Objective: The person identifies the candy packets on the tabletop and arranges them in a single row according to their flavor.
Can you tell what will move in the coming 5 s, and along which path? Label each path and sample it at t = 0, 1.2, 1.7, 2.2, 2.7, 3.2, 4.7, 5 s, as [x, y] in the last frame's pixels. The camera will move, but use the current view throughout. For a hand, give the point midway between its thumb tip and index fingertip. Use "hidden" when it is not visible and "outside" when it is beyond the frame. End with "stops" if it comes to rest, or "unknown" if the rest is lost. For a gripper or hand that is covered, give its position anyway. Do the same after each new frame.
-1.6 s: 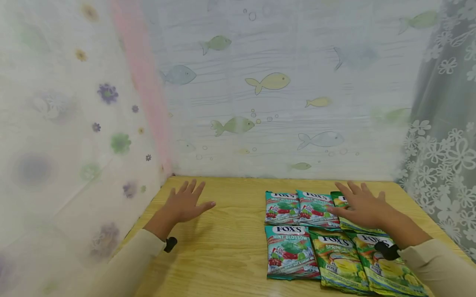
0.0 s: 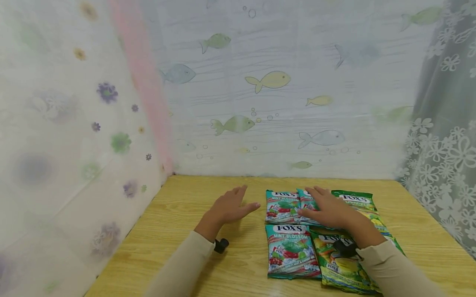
teal Fox's Mint Blossom candy packet: [283, 206] [283, 206] [282, 207] [282, 205] [282, 196] [282, 193] [241, 198] [234, 196]
left hand: [250, 194] [270, 204] [273, 210] [271, 201] [270, 189] [267, 187] [226, 193] [218, 192]
right hand: [298, 198] [294, 207] [294, 209] [294, 208] [292, 201] [292, 194] [253, 196] [244, 197]

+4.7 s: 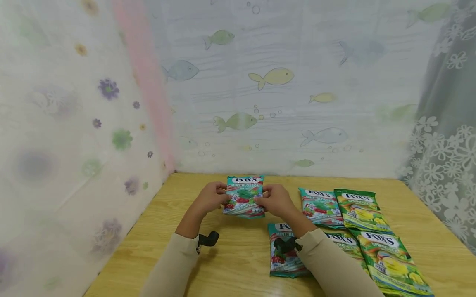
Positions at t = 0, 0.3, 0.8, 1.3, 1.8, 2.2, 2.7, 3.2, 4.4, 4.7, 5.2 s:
teal Fox's Mint Blossom candy packet: [244, 196] [236, 195] [228, 200] [220, 202] [211, 201] [206, 201] stops
left hand: [228, 191] [220, 191] [213, 193] [205, 196] [196, 196] [190, 196] [187, 197] [188, 198] [189, 198] [189, 194] [195, 185]
right hand: [255, 194] [246, 195] [239, 199] [232, 202] [223, 205] [217, 205] [213, 208] [212, 207] [213, 208] [213, 206] [218, 199]

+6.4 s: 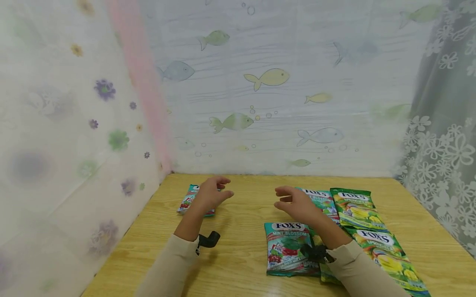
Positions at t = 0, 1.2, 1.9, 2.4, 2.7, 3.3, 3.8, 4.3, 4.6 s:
teal Fox's Mint Blossom candy packet: [322, 203] [322, 203] [312, 206] [312, 206] [311, 206] stops
left hand: [231, 187] [275, 198] [298, 202] [301, 214] [299, 214] [293, 213] [293, 213] [293, 210] [292, 209]
right hand: [273, 196] [316, 199] [317, 203] [313, 207] [310, 208] [316, 203] stops

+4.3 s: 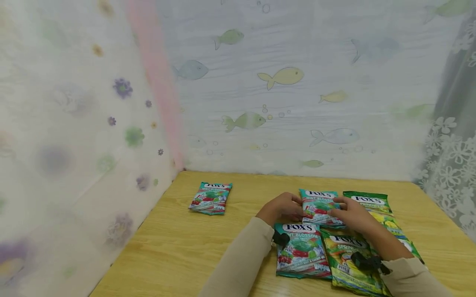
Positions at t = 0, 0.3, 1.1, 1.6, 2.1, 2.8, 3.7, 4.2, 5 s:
teal Fox's Mint Blossom candy packet: [321, 208] [320, 208] [319, 205] [318, 200] [310, 193] [296, 189] [273, 177] [262, 173] [249, 188]
left hand: [304, 211] [303, 210] [302, 207] [302, 201] [293, 194] [277, 189] [255, 174] [244, 170] [233, 184]
right hand: [328, 204] [328, 204] [326, 200] [325, 193] [320, 186] [309, 182] [289, 172] [276, 167] [261, 185]

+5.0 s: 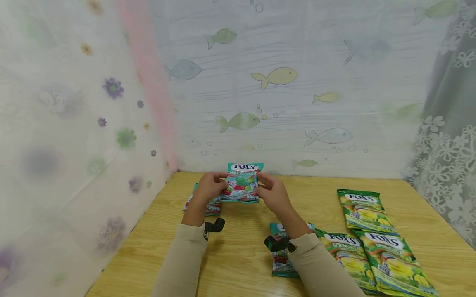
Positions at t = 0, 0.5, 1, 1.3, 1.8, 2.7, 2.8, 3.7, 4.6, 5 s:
teal Fox's Mint Blossom candy packet: [242, 183] [238, 190] [237, 197] [236, 199] [236, 200] [232, 200] stops
left hand: [227, 179] [224, 186] [222, 192] [222, 194] [221, 196] [216, 196] [216, 196] [216, 196] [219, 189] [229, 185]
right hand: [254, 180] [247, 189] [245, 195] [245, 196] [248, 194] [244, 196] [244, 197] [242, 198] [240, 193] [243, 190]

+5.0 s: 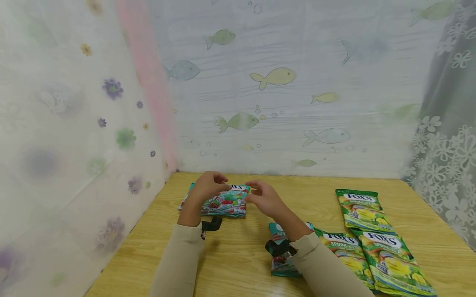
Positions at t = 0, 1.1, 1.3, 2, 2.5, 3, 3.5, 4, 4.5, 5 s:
teal Fox's Mint Blossom candy packet: [282, 258] [282, 258] [282, 258] [282, 258] [298, 251] [297, 251] [290, 247] stops
left hand: [228, 185] [264, 205] [267, 211] [266, 223] [273, 233] [271, 233] [269, 229] [266, 235] [265, 241] [268, 239]
right hand: [242, 190] [291, 202] [296, 204] [305, 219] [304, 223] [300, 222] [297, 222] [297, 225] [297, 234] [298, 234]

